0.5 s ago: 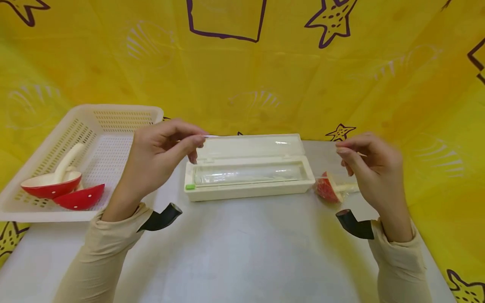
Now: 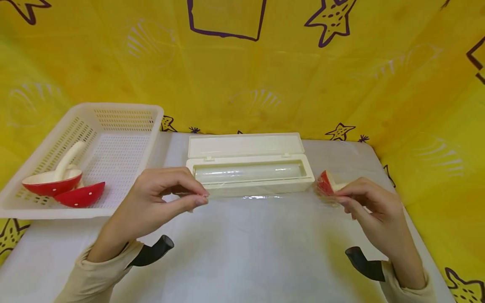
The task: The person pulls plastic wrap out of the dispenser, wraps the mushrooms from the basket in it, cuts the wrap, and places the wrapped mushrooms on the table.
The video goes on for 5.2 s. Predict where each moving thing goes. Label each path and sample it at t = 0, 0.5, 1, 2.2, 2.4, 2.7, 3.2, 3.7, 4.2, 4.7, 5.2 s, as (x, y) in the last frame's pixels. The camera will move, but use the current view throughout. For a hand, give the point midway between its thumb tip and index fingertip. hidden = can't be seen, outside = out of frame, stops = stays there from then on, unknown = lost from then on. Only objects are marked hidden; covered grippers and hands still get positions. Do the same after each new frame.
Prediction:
clear plastic wrap sheet: (265, 191) (260, 221) (254, 229) (251, 238) stops
left hand: (202, 204) (205, 256) (211, 280) (202, 271) (187, 247) (165, 228) (129, 203) (100, 188) (74, 179) (67, 178) (59, 180)
right hand: (337, 199) (322, 246) (311, 266) (305, 274) stops

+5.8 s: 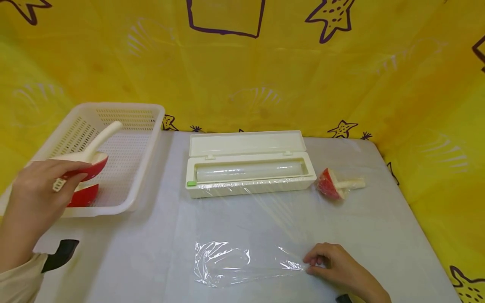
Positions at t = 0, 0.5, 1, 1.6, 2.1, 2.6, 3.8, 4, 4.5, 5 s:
red-capped toy mushroom: (85, 162) (132, 168) (177, 181) (214, 202) (238, 218) (248, 222) (253, 222) stops
left hand: (80, 170) (124, 186) (169, 206) (207, 225) (232, 241) (240, 238) (237, 218) (236, 220) (222, 246) (201, 265)
right hand: (305, 271) (303, 267) (301, 264) stops

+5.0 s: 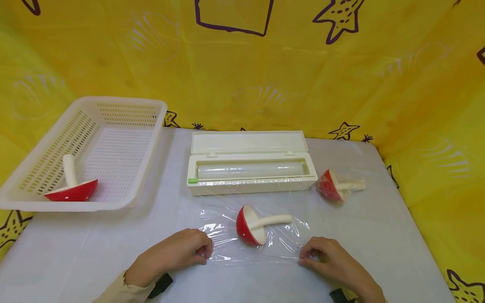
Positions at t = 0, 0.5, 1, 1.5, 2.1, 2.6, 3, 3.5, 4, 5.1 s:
red-capped toy mushroom: (255, 225) (255, 225) (252, 215) (250, 206) (250, 205) (247, 207) (248, 207) (253, 203) (256, 199) (259, 194)
clear plastic wrap sheet: (256, 236) (256, 232) (258, 215) (256, 204) (255, 203) (252, 205) (254, 205) (255, 203) (257, 198) (259, 194)
left hand: (201, 263) (198, 251) (201, 224) (204, 204) (214, 195) (229, 199) (234, 200) (234, 202) (245, 211) (250, 201)
right hand: (299, 264) (304, 256) (307, 230) (303, 213) (293, 196) (276, 203) (269, 212) (276, 212) (278, 210) (278, 205)

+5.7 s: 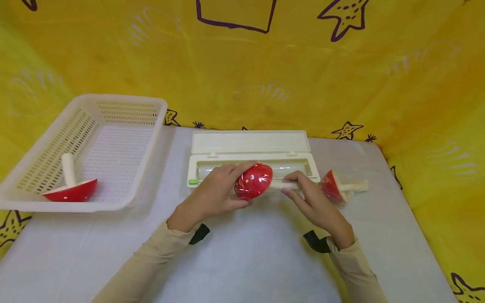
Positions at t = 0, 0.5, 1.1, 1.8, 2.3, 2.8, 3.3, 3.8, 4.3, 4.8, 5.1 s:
red-capped toy mushroom: (256, 182) (255, 168) (257, 164) (258, 161) (259, 160) (262, 166) (260, 191) (256, 217) (254, 210) stops
clear plastic wrap sheet: (258, 182) (258, 169) (259, 166) (260, 163) (261, 161) (265, 166) (263, 189) (258, 207) stops
left hand: (251, 185) (252, 171) (253, 166) (253, 163) (255, 163) (256, 168) (250, 193) (247, 214) (243, 213) (237, 210) (231, 217)
right hand: (281, 189) (280, 176) (282, 171) (285, 169) (287, 167) (295, 173) (292, 203) (282, 225) (274, 219) stops

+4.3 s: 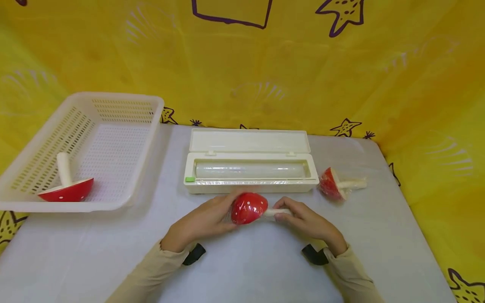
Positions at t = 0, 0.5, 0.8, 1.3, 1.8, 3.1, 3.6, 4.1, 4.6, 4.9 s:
clear plastic wrap sheet: (254, 205) (256, 205) (255, 206) (256, 209) (255, 211) (231, 213) stops
left hand: (241, 212) (234, 209) (229, 216) (228, 217) (217, 193) (198, 170) (194, 170) stops
right hand: (272, 217) (273, 212) (271, 215) (270, 218) (275, 217) (207, 182) (189, 180) (186, 180) (193, 181) (203, 181)

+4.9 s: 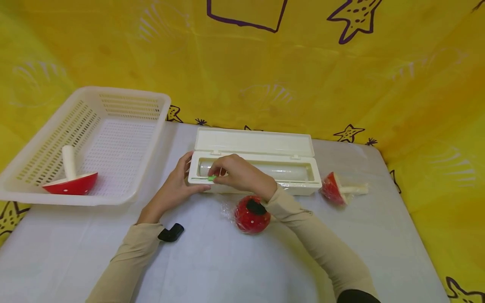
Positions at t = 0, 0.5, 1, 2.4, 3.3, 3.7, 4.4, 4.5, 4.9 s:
right hand: (208, 180) (219, 182) (231, 182) (273, 184) (306, 184) (310, 184) (319, 185) (319, 185) (305, 186)

